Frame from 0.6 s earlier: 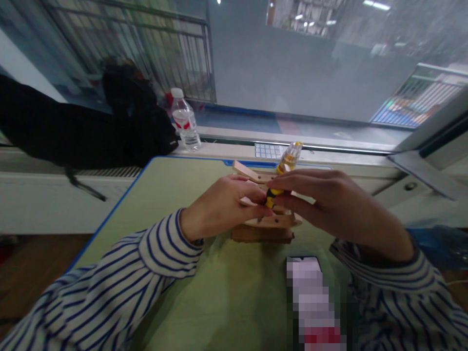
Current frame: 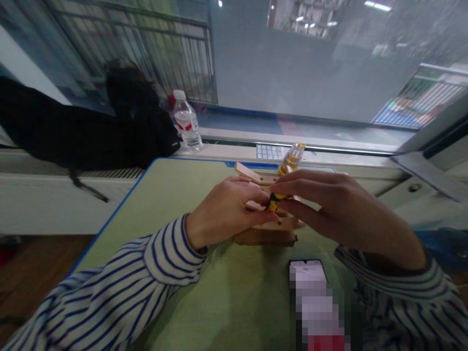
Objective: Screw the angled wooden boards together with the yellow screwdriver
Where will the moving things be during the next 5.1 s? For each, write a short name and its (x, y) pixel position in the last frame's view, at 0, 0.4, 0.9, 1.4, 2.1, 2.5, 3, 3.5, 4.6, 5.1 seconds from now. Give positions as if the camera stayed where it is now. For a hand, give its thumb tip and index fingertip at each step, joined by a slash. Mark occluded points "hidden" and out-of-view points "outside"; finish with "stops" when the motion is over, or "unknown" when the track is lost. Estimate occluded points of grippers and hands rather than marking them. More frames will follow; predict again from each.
left hand: (277, 219)/(275, 211) (276, 219)/(277, 215) (277, 217)/(278, 212) (275, 216)/(275, 216) (270, 216)/(273, 218) (276, 220)/(270, 217) (273, 217)/(273, 218) stops
right hand: (287, 206)/(270, 197) (284, 209)/(270, 201) (283, 207)/(275, 199) (287, 210)/(268, 200) (282, 212)/(271, 206) (277, 214)/(261, 200) (282, 211)/(262, 199) stops

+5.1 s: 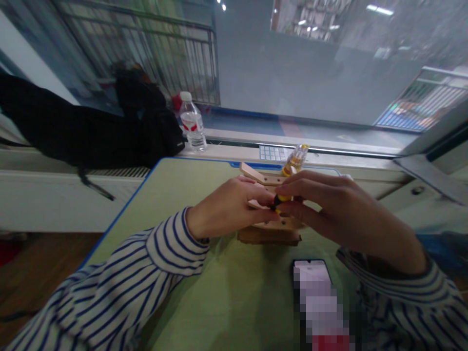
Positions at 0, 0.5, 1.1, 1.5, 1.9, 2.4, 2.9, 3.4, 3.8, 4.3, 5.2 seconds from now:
right hand: (287, 208)/(278, 201) (290, 211)/(272, 201) (287, 210)/(278, 202) (284, 210)/(273, 199) (288, 213)/(268, 197) (286, 212)/(269, 202) (284, 213)/(270, 203) (287, 213)/(268, 197) (284, 214)/(269, 198) (285, 211)/(274, 198) (284, 215)/(269, 200)

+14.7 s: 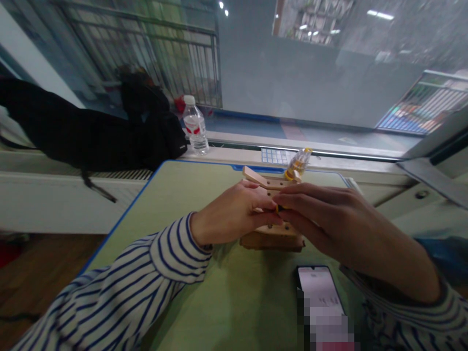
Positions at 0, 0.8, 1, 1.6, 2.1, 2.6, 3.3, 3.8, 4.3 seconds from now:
right hand: (289, 222)/(271, 207) (285, 218)/(272, 204) (288, 221)/(272, 200) (290, 220)/(268, 206) (287, 220)/(271, 205) (284, 218)/(268, 196) (283, 223)/(269, 205) (284, 220)/(273, 202) (291, 219)/(270, 208)

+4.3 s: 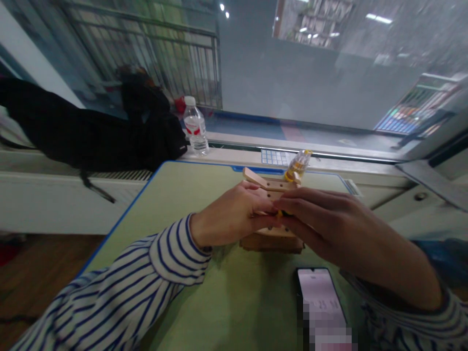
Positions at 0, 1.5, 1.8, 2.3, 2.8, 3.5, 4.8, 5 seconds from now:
right hand: (291, 221)/(271, 210) (285, 220)/(268, 202) (283, 221)/(273, 205) (280, 218)/(268, 196) (281, 220)/(267, 198) (281, 220)/(270, 195) (281, 219)/(269, 189) (289, 220)/(269, 198)

